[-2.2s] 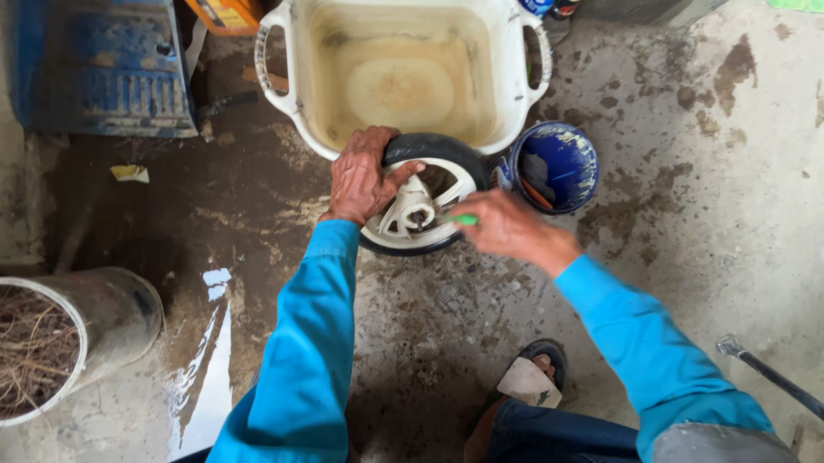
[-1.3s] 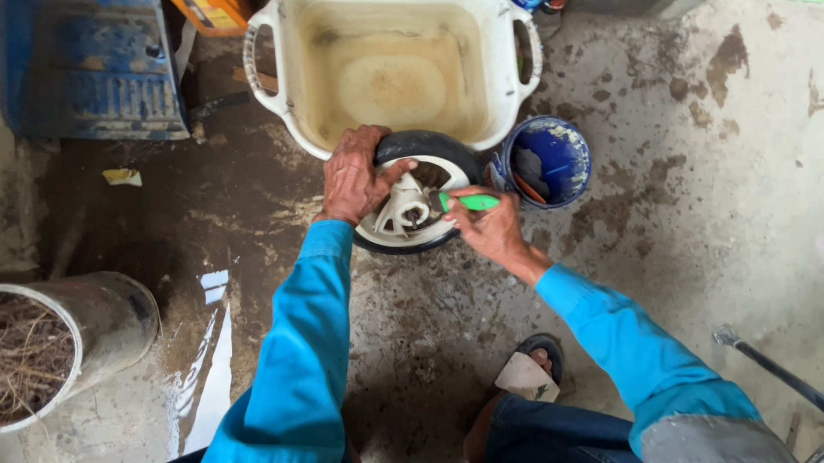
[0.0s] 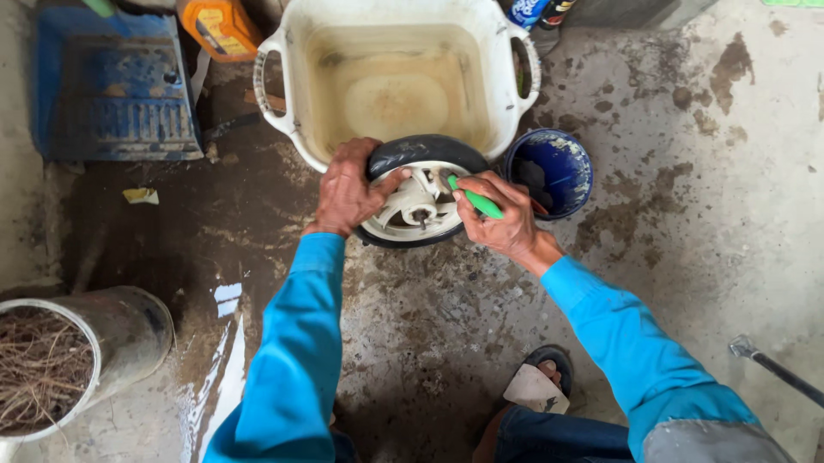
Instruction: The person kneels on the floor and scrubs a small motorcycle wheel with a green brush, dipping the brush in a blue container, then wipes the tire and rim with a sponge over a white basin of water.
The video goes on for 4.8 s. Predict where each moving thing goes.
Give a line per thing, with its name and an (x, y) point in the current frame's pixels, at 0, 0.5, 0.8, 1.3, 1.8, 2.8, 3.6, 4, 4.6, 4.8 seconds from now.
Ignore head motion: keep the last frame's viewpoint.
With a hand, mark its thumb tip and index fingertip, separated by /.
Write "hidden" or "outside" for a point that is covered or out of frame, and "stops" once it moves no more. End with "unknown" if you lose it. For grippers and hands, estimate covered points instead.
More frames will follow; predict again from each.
green-handled brush: (472, 197) (456, 203) (459, 190) (458, 206) (480, 207) (474, 237) (486, 219) (469, 205) (471, 196) (497, 193)
left hand: (409, 172)/(381, 146) (416, 179)/(384, 162) stops
right hand: (455, 197)/(456, 190) (448, 203)/(452, 202) (451, 192)/(450, 183) (450, 207)/(448, 196) (473, 207)/(470, 199) (472, 233)/(465, 227) (478, 215)/(479, 209) (460, 211)/(461, 209) (457, 199)/(459, 198) (485, 189)/(480, 186)

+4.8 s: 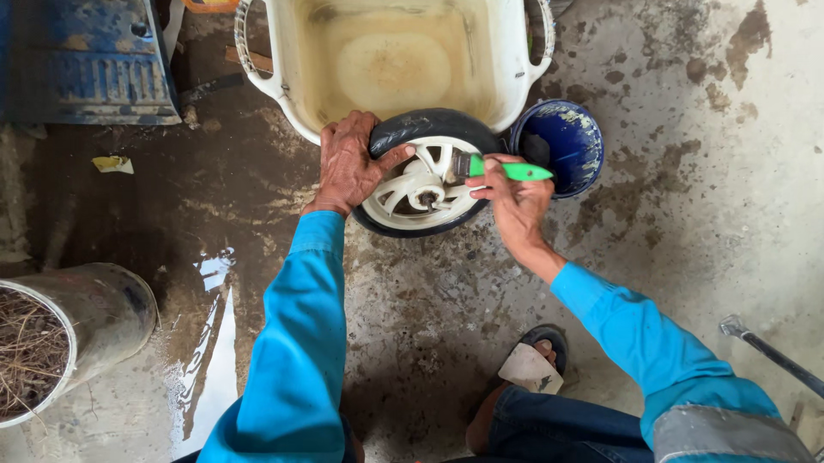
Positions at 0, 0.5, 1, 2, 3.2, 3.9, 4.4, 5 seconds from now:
small white-spoked wheel with black tire: (426, 175) (421, 178) (421, 179) (409, 169) (422, 175) stops
green-handled brush: (500, 168) (499, 167) (477, 179) (519, 146) (485, 170) (452, 203) (469, 184) (467, 182)
left hand: (414, 152)/(382, 134) (414, 154)/(382, 136) (412, 154)/(381, 135) (421, 152)/(422, 106) (421, 154)/(382, 133) stops
right hand: (487, 164)/(482, 161) (483, 168)/(477, 169) (473, 185)/(480, 187) (516, 153)/(524, 145) (484, 178)/(478, 168) (466, 205)/(450, 197) (471, 196)/(455, 190) (470, 192)/(457, 185)

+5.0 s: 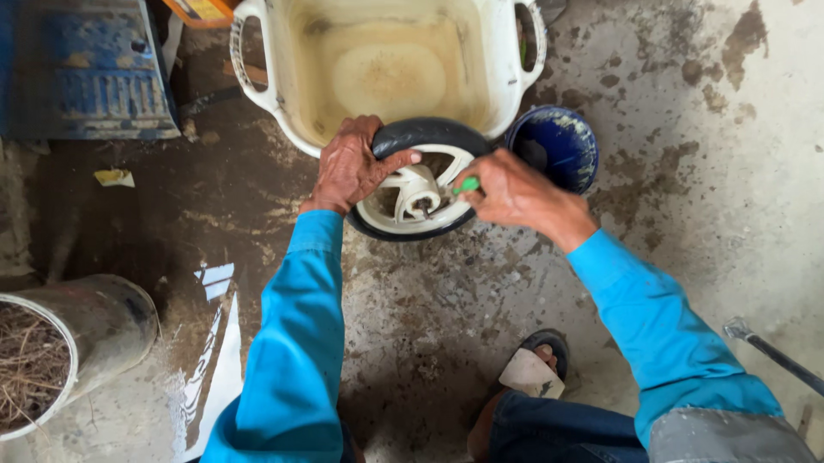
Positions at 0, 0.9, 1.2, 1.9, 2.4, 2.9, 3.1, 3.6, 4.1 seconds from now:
small white-spoked wheel with black tire: (420, 180) (421, 180) (423, 179) (423, 180) (423, 179) (420, 179) (422, 180) (421, 180) (415, 198)
green-handled brush: (463, 188) (490, 168) (476, 193) (484, 198) (474, 208) (483, 185) (462, 200) (471, 177) (448, 195)
right hand: (467, 198)/(454, 192) (495, 174)/(484, 164) (475, 196)/(465, 188) (480, 201)/(478, 198) (472, 213)/(472, 218) (481, 192)/(480, 186) (456, 200)/(450, 192) (459, 180)/(452, 174) (446, 202)/(438, 190)

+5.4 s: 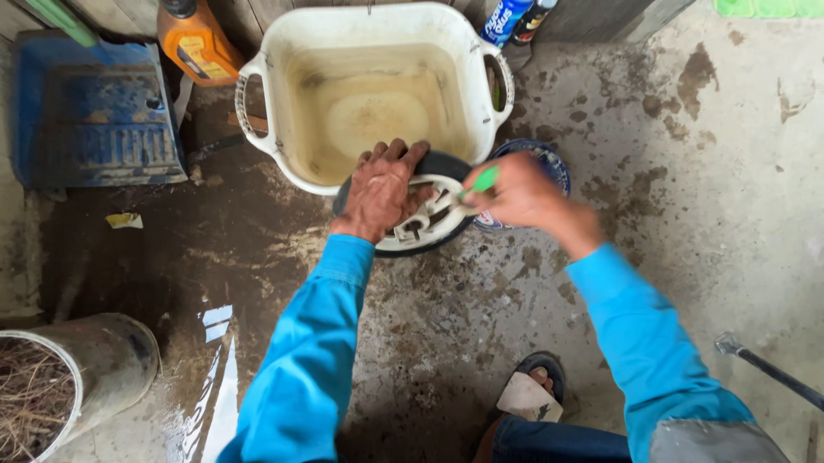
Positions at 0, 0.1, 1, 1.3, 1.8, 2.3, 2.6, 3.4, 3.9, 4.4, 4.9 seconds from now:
green-handled brush: (478, 185) (526, 159) (436, 215) (448, 218) (448, 216) (451, 218) (446, 217) (444, 213) (447, 219) (451, 250) (450, 240)
left hand: (429, 195)/(423, 148) (426, 189)/(415, 152) (399, 196)/(366, 178) (400, 195)/(366, 178) (400, 195)/(366, 180) stops
right hand: (471, 202)/(467, 193) (516, 169)/(514, 167) (437, 223)/(427, 212) (439, 224)/(433, 215) (438, 223)/(432, 214) (447, 223)/(443, 216) (434, 224)/(429, 215) (438, 215)/(443, 224) (439, 226)/(441, 227) (446, 257)/(439, 250) (454, 243)/(455, 241)

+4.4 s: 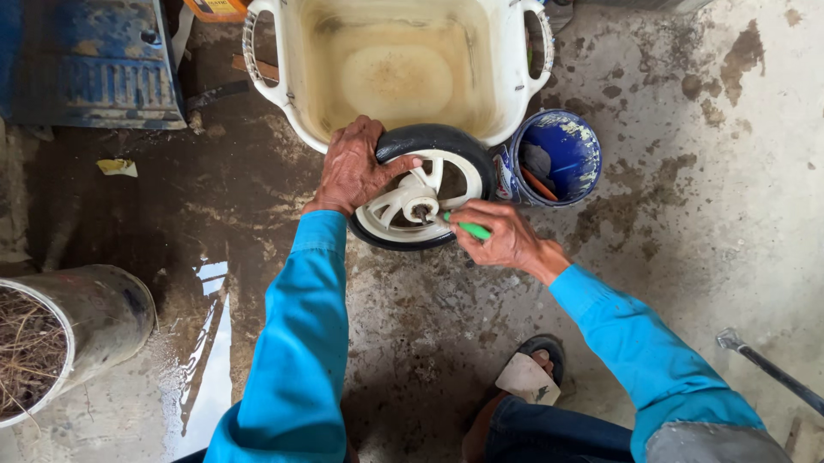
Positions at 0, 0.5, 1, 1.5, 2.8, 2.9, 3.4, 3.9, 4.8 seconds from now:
green-handled brush: (463, 225) (463, 214) (473, 203) (446, 232) (479, 217) (478, 197) (464, 189) (476, 203) (583, 140)
right hand: (457, 232)/(451, 224) (467, 218)/(468, 216) (475, 209)/(475, 210) (459, 241)/(456, 236) (469, 215)/(463, 206) (464, 201)/(459, 191) (452, 197)/(449, 187) (466, 208)/(460, 199) (578, 144)/(573, 145)

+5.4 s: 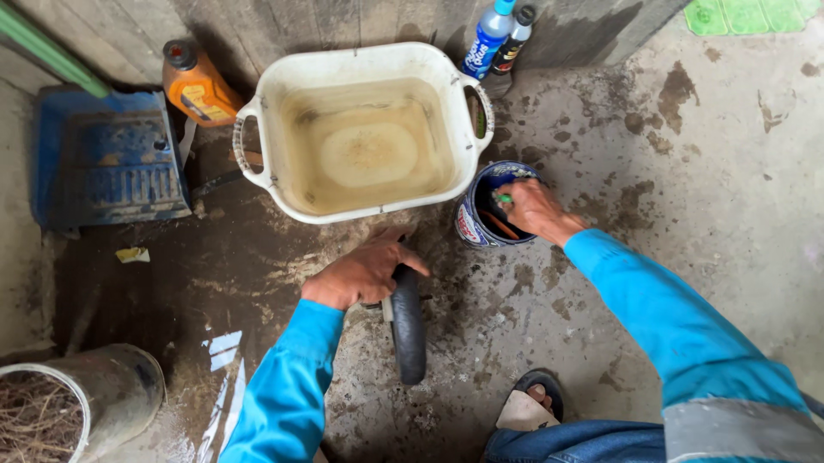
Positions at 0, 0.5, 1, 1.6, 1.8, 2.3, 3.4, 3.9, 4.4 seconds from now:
small white-spoked wheel with black tire: (406, 313) (389, 306) (391, 249) (394, 250) stops
green-handled brush: (503, 201) (494, 192) (508, 186) (411, 254) (466, 263) (460, 289) (448, 277) (417, 270) (415, 261)
left hand: (389, 288)/(427, 277) (406, 272)/(402, 212) (391, 225)/(384, 191) (394, 213)/(374, 197) (398, 212)/(377, 198) stops
right hand: (506, 202)/(495, 188) (487, 195)/(484, 186) (498, 185)/(499, 182) (420, 252)/(408, 239) (458, 262)/(449, 246) (460, 286)/(447, 270) (455, 278)/(451, 265) (430, 270)/(407, 260) (420, 267)/(404, 256)

